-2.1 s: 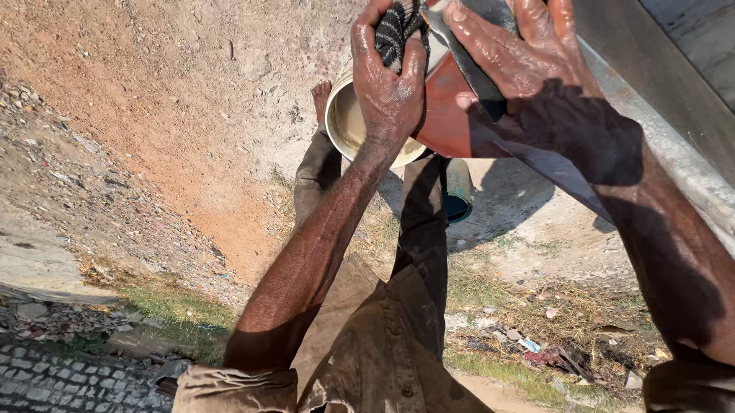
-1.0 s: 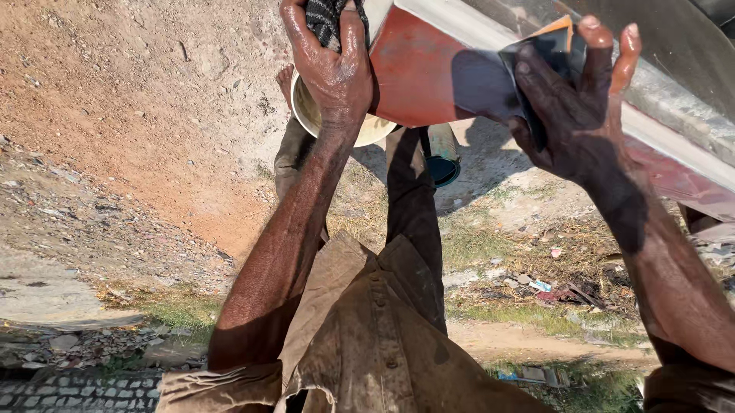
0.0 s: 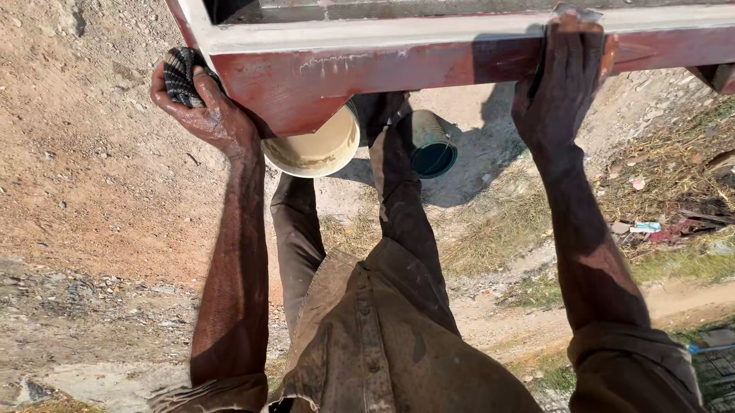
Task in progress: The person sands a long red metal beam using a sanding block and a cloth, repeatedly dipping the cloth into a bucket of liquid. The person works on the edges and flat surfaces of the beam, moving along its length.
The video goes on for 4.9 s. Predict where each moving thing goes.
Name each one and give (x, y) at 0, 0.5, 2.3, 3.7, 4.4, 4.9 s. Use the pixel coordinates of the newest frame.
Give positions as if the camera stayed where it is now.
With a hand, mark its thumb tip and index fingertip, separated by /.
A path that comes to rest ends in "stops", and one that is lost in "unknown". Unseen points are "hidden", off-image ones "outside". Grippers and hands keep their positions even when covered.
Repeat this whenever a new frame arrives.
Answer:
black and grey striped cloth: (184, 77) (169, 76) (551, 86) (553, 86) (552, 88) (562, 85)
sanding block with dark sandpaper: (565, 44) (625, 50) hidden hidden (707, 63) (612, 45)
left hand: (197, 76)/(164, 67) (182, 73)/(147, 66) (544, 93)/(565, 87) (547, 92)/(566, 87) (548, 90)/(570, 83) (556, 80)/(585, 70)
right hand: (510, 75)/(527, 19) (591, 64)/(616, 18) unknown

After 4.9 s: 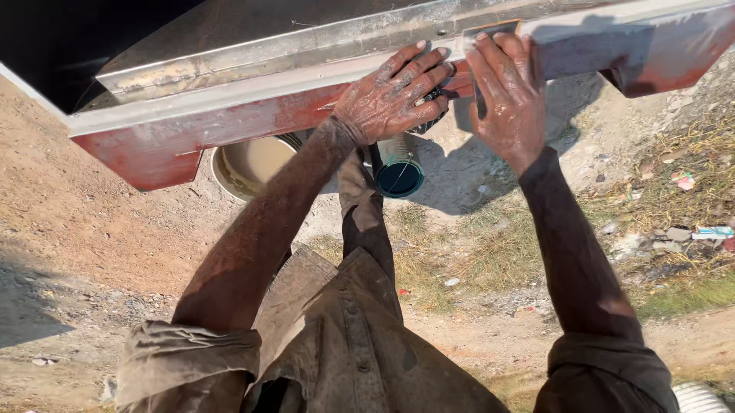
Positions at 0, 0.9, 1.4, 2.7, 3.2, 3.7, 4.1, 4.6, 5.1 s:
black and grey striped cloth: (427, 110) (116, 142) (128, 133) (93, 157) hidden hidden hidden hidden (73, 176)
sanding block with dark sandpaper: (494, 60) (186, 122) (200, 118) (271, 85) (723, 40) (658, 39) (682, 54) (660, 52) (687, 36)
left hand: (425, 105)/(442, 94) (119, 131)/(90, 130) (127, 124)/(106, 122) (106, 154)/(78, 162) (93, 169)/(77, 165) (75, 170)/(74, 159) (61, 171)/(72, 154) (64, 171)/(74, 148) (79, 167)/(63, 164)
right hand: (503, 90)/(503, 54) (204, 125)/(156, 98) (213, 124)/(185, 100) (279, 138)/(251, 98) (705, 65)/outside (636, 53)/(682, 5) (656, 63)/(719, 14) (668, 61)/(700, 25) (661, 56)/(710, 1)

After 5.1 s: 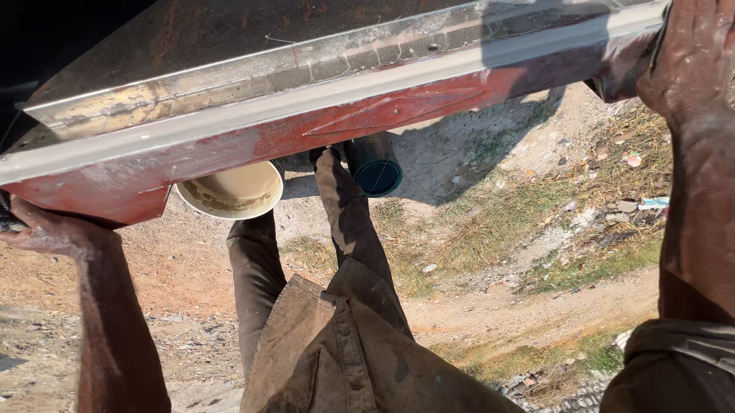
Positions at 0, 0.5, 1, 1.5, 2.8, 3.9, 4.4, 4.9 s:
black and grey striped cloth: (6, 212) (54, 169) (92, 153) (93, 150) hidden hidden (12, 196) (122, 185)
sanding block with dark sandpaper: (661, 34) (297, 103) (156, 124) (213, 94) (585, 51) (688, 51) (560, 51) (114, 163)
left hand: (11, 202)/outside (61, 168)/(33, 171) (89, 141)/(62, 144) (98, 142)/(74, 142) unknown
right hand: (636, 54)/(684, 1) (315, 127)/(292, 84) (162, 134)/(106, 86) (246, 137)/(204, 80) (608, 61)/(623, 9) (641, 60)/(665, 29) (542, 89)/(562, 39) (142, 156)/(100, 138)

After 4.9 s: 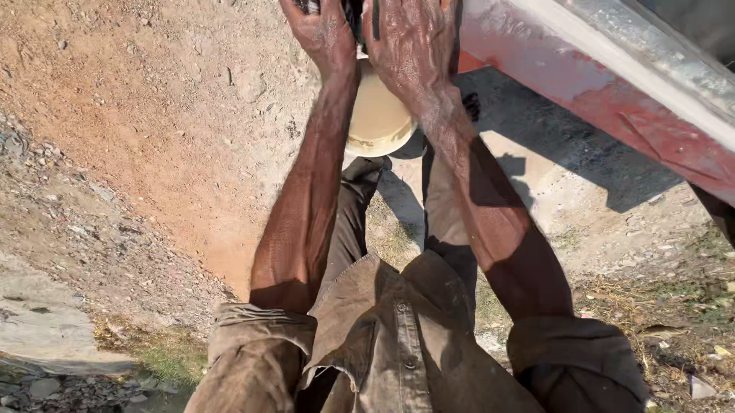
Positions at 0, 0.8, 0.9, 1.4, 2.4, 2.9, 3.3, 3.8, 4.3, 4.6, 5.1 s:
black and grey striped cloth: (302, 41) (367, 113) (370, 104) (337, 113) (499, 86) (614, 68) (633, 100) (650, 132) (718, 187) outside outside
sanding block with dark sandpaper: (378, 19) (377, 110) (373, 96) (400, 136) (407, 179) (440, 199) (423, 197) (448, 205) (472, 213) (486, 218) (490, 218)
right hand: (400, 34)/outside (365, 104)/(363, 93) (350, 82)/(349, 83) (390, 132)/(388, 120) (416, 186)/(415, 175) (434, 198)/(430, 185) (424, 199)/(420, 185) (458, 211)/(453, 199) (475, 230)/(472, 216) (488, 229)/(487, 215) (493, 231)/(494, 216)

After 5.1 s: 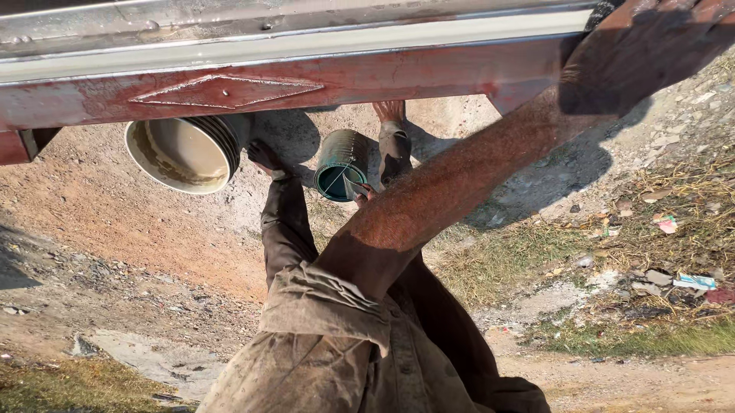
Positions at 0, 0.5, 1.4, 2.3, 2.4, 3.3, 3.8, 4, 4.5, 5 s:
black and grey striped cloth: (603, 16) (652, 44) (325, 81) (323, 84) (329, 85) (349, 81) (354, 70) (356, 69) (351, 63) (359, 61)
sanding block with dark sandpaper: (355, 188) (365, 182) (651, 124) (589, 66) (573, 61) (478, 60) (424, 60) (504, 51) (411, 62) (432, 45)
left hand: (717, 53)/outside (719, 150)/outside (357, 131)/(363, 137) (354, 137)/(361, 139) (357, 133)/(368, 140) (373, 132)/(380, 135) (379, 123)/(382, 126) (382, 125)/(381, 127) (381, 124)/(384, 126) (382, 117)/(394, 119)
right hand: (361, 200)/(362, 182) (368, 197)/(371, 176) (598, 159)/(646, 130) (572, 96)/(630, 44) (568, 61)/(631, 3) unknown

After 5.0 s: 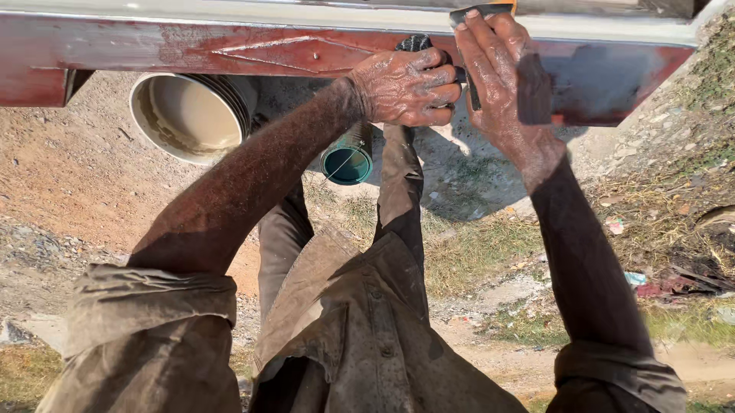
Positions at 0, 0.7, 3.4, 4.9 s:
black and grey striped cloth: (416, 47) (323, 179) hidden (421, 143)
sanding block with dark sandpaper: (480, 41) (513, 40) (354, 170) (435, 175)
left hand: (427, 102)/(441, 105) (333, 182)/(331, 170) unknown
right hand: (502, 87)/(494, 48) (485, 62)/(503, 19) (363, 183)/(355, 162) (442, 177)/(440, 161)

